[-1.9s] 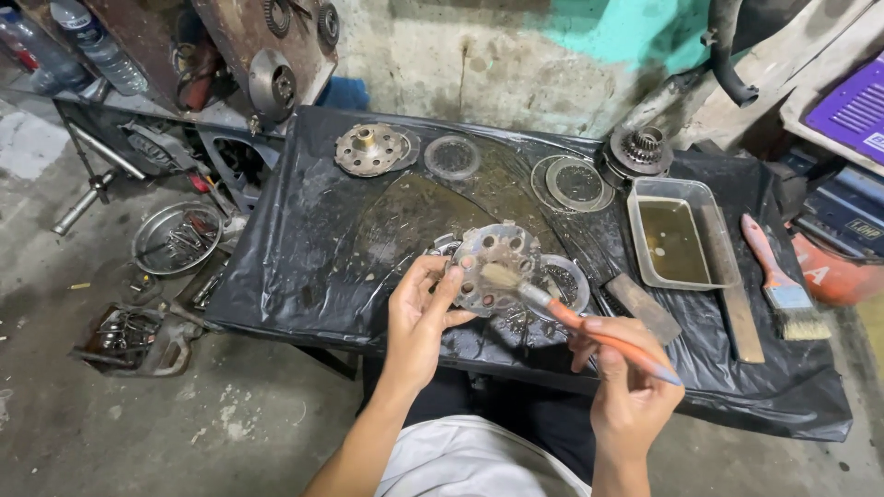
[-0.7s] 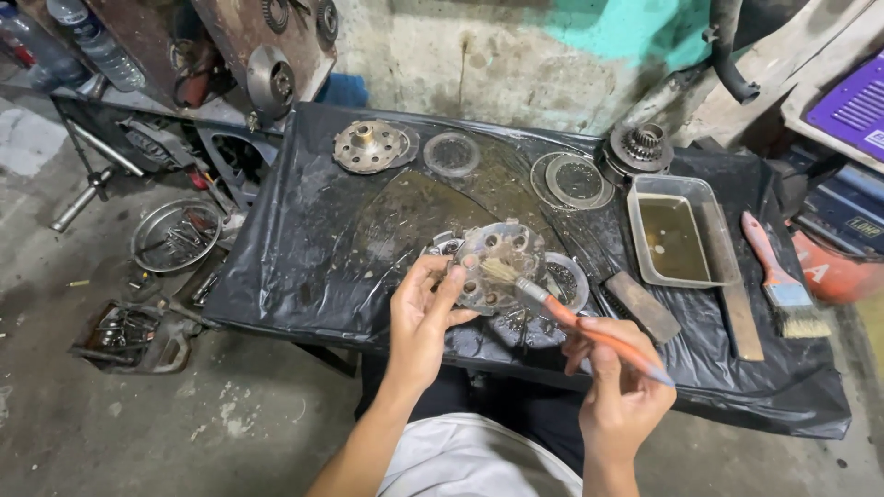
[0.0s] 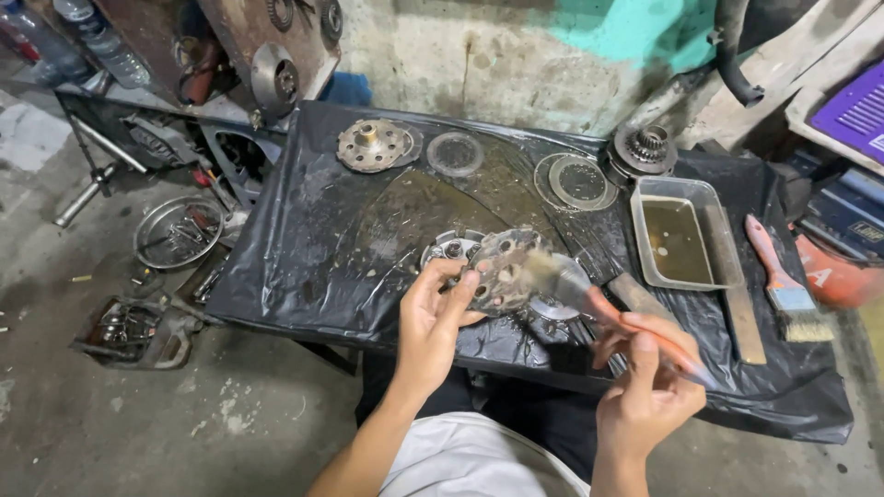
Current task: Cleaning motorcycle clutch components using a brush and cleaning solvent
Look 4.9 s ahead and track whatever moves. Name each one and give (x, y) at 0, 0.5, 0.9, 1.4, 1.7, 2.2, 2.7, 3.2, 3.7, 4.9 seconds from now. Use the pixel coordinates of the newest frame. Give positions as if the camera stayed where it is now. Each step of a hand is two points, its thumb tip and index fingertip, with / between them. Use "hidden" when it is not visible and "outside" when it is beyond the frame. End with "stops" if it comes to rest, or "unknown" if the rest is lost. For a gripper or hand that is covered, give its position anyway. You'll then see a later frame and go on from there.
orange-handled paintbrush: (610, 312) (619, 306) (606, 307) (605, 302) (564, 312) (577, 308) (584, 319) (570, 315) (550, 314) (561, 314)
round perforated metal clutch plate: (504, 272) (505, 274) (507, 273) (490, 265) (483, 259) (491, 264) (496, 266) (491, 263) stops
left hand: (472, 279)/(474, 273) (469, 279)/(471, 276) (470, 278)/(470, 273) (456, 269)/(458, 267) (444, 265)/(447, 264) (451, 269)/(452, 266) stops
right hand: (646, 332)/(633, 320) (658, 329)/(645, 321) (645, 327)/(634, 320) (631, 326)/(623, 316) (592, 333)/(581, 323) (607, 334)/(600, 325) (610, 345)/(603, 329) (597, 343)/(584, 328) (575, 342)/(565, 330) (586, 343)/(576, 329)

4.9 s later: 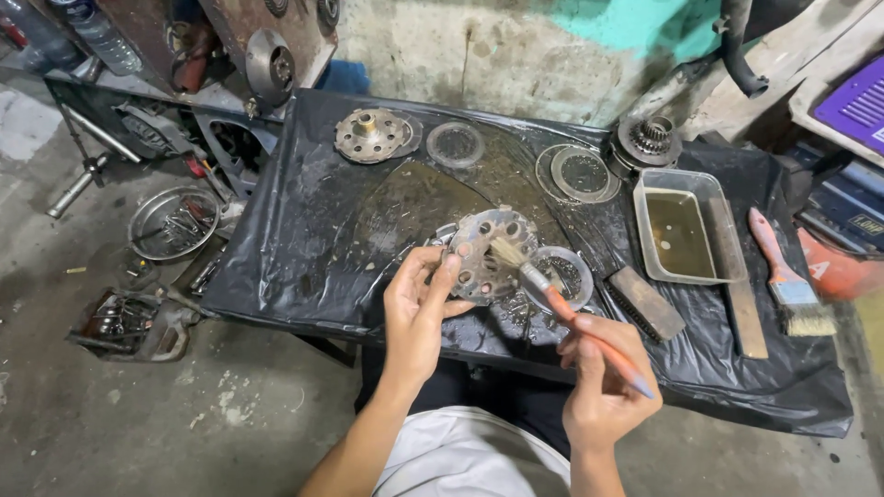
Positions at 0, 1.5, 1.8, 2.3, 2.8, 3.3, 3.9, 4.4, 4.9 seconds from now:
orange-handled paintbrush: (565, 309) (548, 285) (561, 293) stops
round perforated metal clutch plate: (492, 254) (428, 222) (415, 221) (413, 221) (410, 222) (410, 223) (415, 226) stops
round metal clutch hub: (456, 250) (456, 250) (456, 250) (456, 250) (447, 275) stops
left hand: (453, 262)/(455, 264) (390, 232)/(397, 230) (376, 230)/(384, 229) (372, 230)/(382, 230) (369, 231)/(378, 229) (368, 231)/(379, 229) (377, 231)/(385, 230) stops
right hand: (590, 339)/(579, 324) (459, 295)/(460, 291) (455, 291)/(455, 282) (453, 300)/(455, 282) (465, 288)/(462, 272) (461, 286)/(456, 268) (467, 289)/(464, 274) (457, 301)/(447, 283) (458, 293)/(454, 285)

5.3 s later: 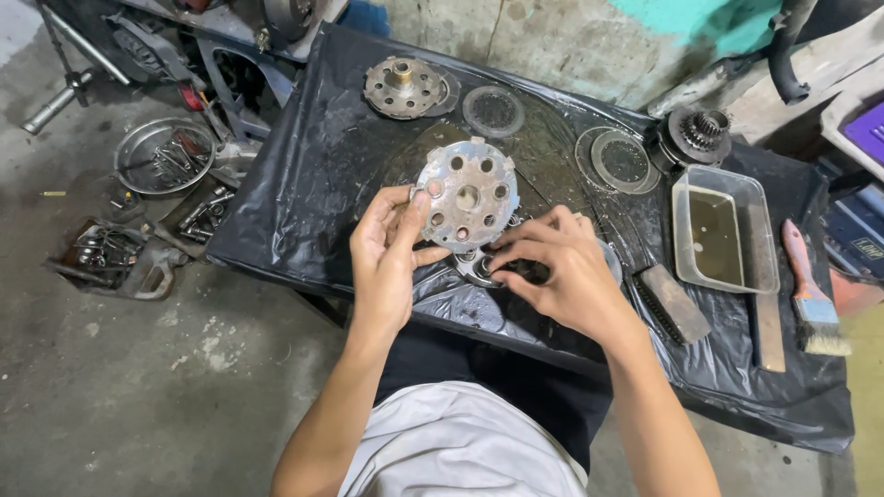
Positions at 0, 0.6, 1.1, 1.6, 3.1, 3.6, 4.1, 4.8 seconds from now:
orange-handled paintbrush: (597, 282) (597, 282) (597, 282) (597, 282) (597, 282) (597, 282) (597, 282) (693, 256)
round perforated metal clutch plate: (467, 195) (503, 221) (498, 235) (499, 235) (495, 231) (529, 232) (527, 234) (519, 225)
round metal clutch hub: (488, 254) (500, 255) (500, 255) (501, 248) (498, 237) (533, 239) (533, 239) (526, 229)
left hand: (421, 196)/(427, 196) (466, 226)/(460, 212) (467, 233)/(459, 221) (460, 236)/(458, 216) (465, 242)/(446, 209) (501, 225)/(492, 215) (497, 225)/(487, 217) (492, 221)/(480, 207)
right hand: (497, 278)/(494, 271) (545, 219)/(549, 203) (536, 236)/(541, 225) (532, 239)/(541, 226) (521, 236)/(535, 208) (562, 241)/(574, 210) (577, 247)/(584, 219) (714, 264)/(734, 258)

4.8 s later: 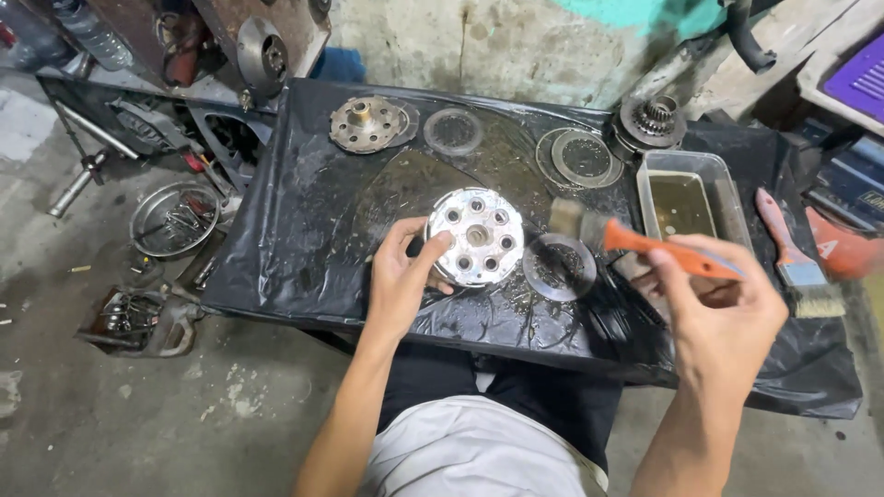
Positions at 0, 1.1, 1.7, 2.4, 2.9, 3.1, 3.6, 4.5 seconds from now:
orange-handled paintbrush: (635, 242) (586, 267) (572, 279) (620, 273) (651, 278) (635, 303) (651, 283) (610, 275)
round perforated metal clutch plate: (475, 236) (493, 251) (484, 243) (465, 235) (472, 252) (481, 262) (478, 273) (498, 266)
round metal clutch hub: (474, 240) (489, 252) (482, 245) (465, 244) (475, 261) (484, 271) (480, 281) (497, 269)
left hand: (447, 237)/(439, 225) (459, 255)/(447, 226) (448, 247)/(444, 228) (431, 238)/(412, 232) (440, 249)/(442, 254) (450, 255)/(449, 265) (444, 262)/(457, 256) (472, 264)/(461, 242)
right hand: (655, 246)/(674, 238) (632, 287)/(638, 284) (608, 289)/(610, 287) (667, 297)/(660, 286) (700, 306)/(691, 289) (680, 311)/(665, 296) (725, 273)/(685, 273) (649, 277)/(635, 272)

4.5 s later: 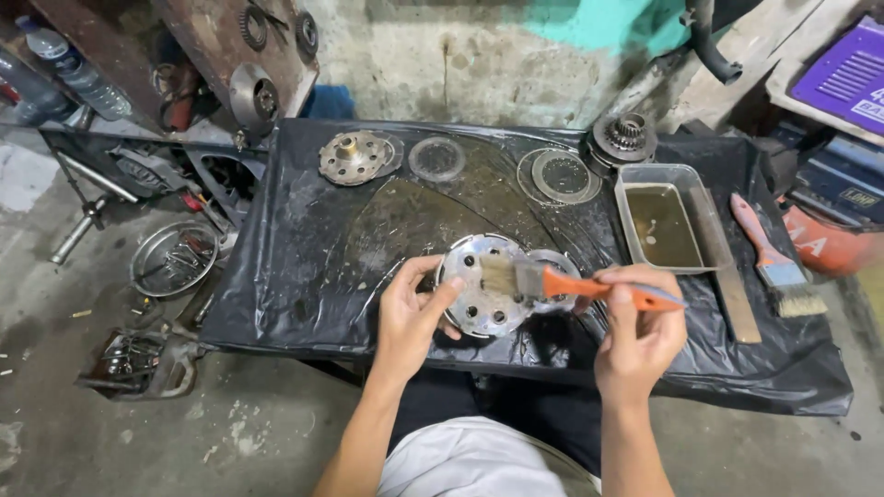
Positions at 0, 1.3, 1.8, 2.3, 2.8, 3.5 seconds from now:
orange-handled paintbrush: (573, 286) (571, 276) (587, 273) (595, 263) (599, 271) (568, 292)
round perforated metal clutch plate: (485, 284) (490, 282) (485, 281) (486, 283) (486, 281) (473, 265)
round metal clutch hub: (483, 287) (483, 283) (479, 283) (479, 283) (478, 280) (470, 267)
left hand: (459, 283)/(448, 262) (461, 283)/(450, 255) (462, 285)/(448, 257) (461, 288)/(449, 259) (459, 286)/(445, 257) (442, 275)/(430, 248)
right hand: (624, 287)/(611, 283) (607, 288)/(607, 284) (629, 277)/(627, 283) (641, 256)/(636, 265) (644, 267)/(642, 280) (609, 296)/(608, 301)

